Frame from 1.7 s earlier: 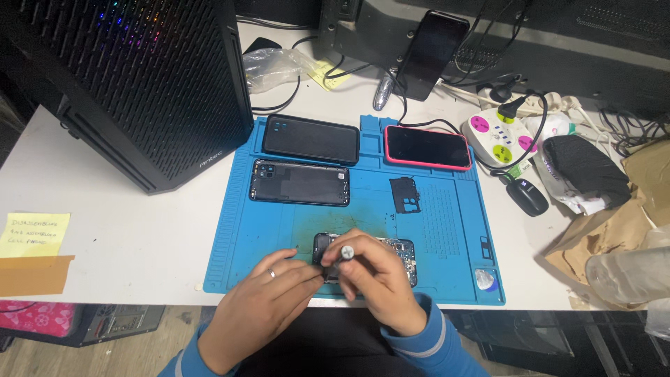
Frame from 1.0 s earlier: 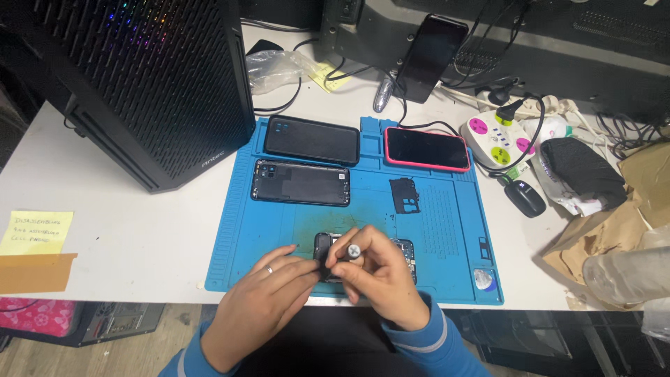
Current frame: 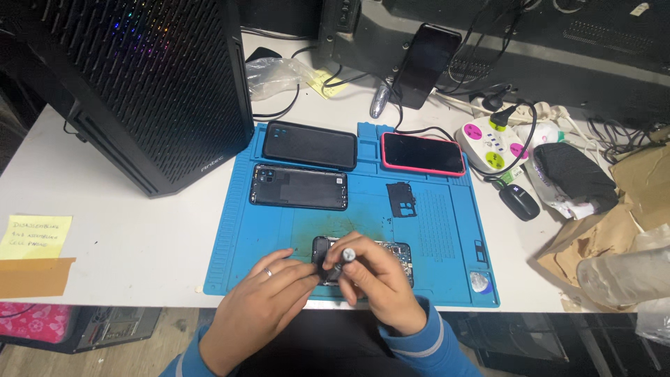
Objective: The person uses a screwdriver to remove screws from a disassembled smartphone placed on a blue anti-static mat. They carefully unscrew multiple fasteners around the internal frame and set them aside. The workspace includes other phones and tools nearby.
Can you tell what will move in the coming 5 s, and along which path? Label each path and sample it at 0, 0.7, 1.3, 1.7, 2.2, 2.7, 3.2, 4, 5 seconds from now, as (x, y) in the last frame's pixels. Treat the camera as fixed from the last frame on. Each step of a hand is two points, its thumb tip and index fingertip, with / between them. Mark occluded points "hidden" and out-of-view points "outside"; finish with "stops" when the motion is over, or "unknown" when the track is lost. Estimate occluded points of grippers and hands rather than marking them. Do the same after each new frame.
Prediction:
right hand: (349, 263)/(335, 262) (331, 275)/(333, 266) (348, 263)/(337, 264) (346, 267)/(339, 268) (342, 269)/(358, 267) (339, 268)/(343, 262) (350, 260)/(337, 260) (350, 265)/(336, 259) (350, 270)/(336, 265)

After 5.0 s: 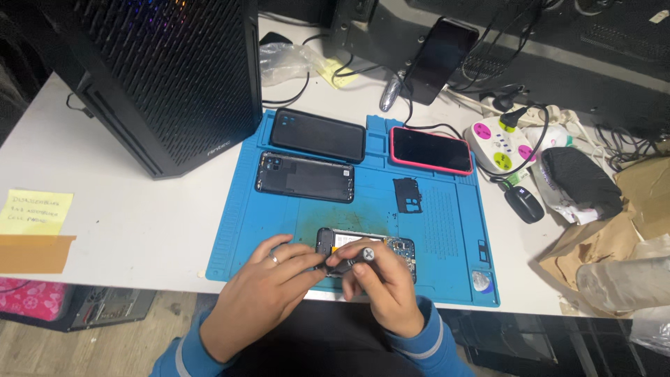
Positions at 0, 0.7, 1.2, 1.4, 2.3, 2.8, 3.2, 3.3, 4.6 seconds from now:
precision screwdriver: (353, 262) (415, 248) (414, 248) (414, 248) (476, 254) (484, 250) (457, 220) (457, 218) hidden
left hand: (315, 284)/(323, 274) (300, 284)/(322, 271) (303, 282)/(326, 266) (305, 281)/(325, 265) (320, 277)/(308, 208) (315, 281)/(320, 204) (294, 279)/(299, 214) (294, 279)/(299, 214) (284, 261)/(290, 253)
right hand: (358, 262)/(344, 257) (408, 252)/(415, 247) (408, 253)/(416, 248) (409, 253)/(416, 248) (467, 254)/(474, 249) (495, 246)/(489, 244) (456, 233)/(454, 233) (454, 233)/(454, 231) (403, 201)/(418, 187)

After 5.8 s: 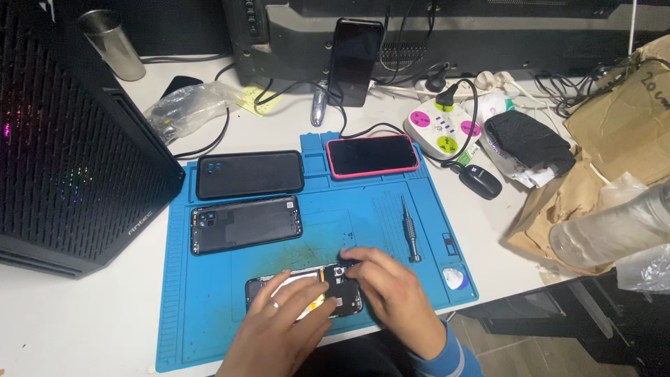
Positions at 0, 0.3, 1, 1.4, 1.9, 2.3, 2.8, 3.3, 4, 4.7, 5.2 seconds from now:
left hand: (326, 325)/(332, 306) (324, 325)/(334, 307) (336, 349)/(346, 305) (337, 345)/(344, 306) (336, 343)/(344, 305) (334, 337)/(345, 307) (331, 334)/(346, 307) (335, 345)/(344, 307) (331, 340)/(343, 310) (327, 345)/(339, 302) (334, 244)/(322, 256)
right hand: (357, 274)/(351, 277) (359, 273)/(344, 278) (355, 303)/(354, 279) (353, 305)/(352, 281) (352, 308)/(348, 281) (352, 308)/(345, 282) (352, 308)/(344, 283) (356, 318)/(356, 301) (355, 337)/(355, 300) (412, 229)/(417, 217) (413, 233)/(410, 220)

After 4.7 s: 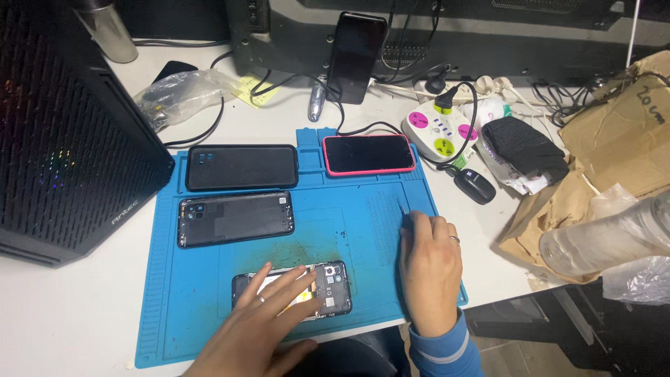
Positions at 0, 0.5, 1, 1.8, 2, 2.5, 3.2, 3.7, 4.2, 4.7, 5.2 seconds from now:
precision screwdriver: (406, 222) (405, 227) (399, 227) (394, 228) (393, 239) (360, 260) (360, 261) (357, 259) stops
left hand: (314, 344)/(328, 302) (326, 242)/(313, 254) (331, 240)/(327, 247) (329, 232)/(328, 241) (325, 236)/(324, 238) (316, 229)/(320, 235) (317, 232)/(319, 238) (316, 231)/(319, 236) (321, 227)/(321, 230) stops
right hand: (405, 230)/(411, 218) (406, 234)/(404, 221) (401, 235)/(400, 223) (397, 236)/(398, 225) (389, 245)/(392, 232) (363, 269)/(362, 255) (362, 270)/(363, 255) (361, 270)/(361, 256) (361, 264)/(357, 250) stops

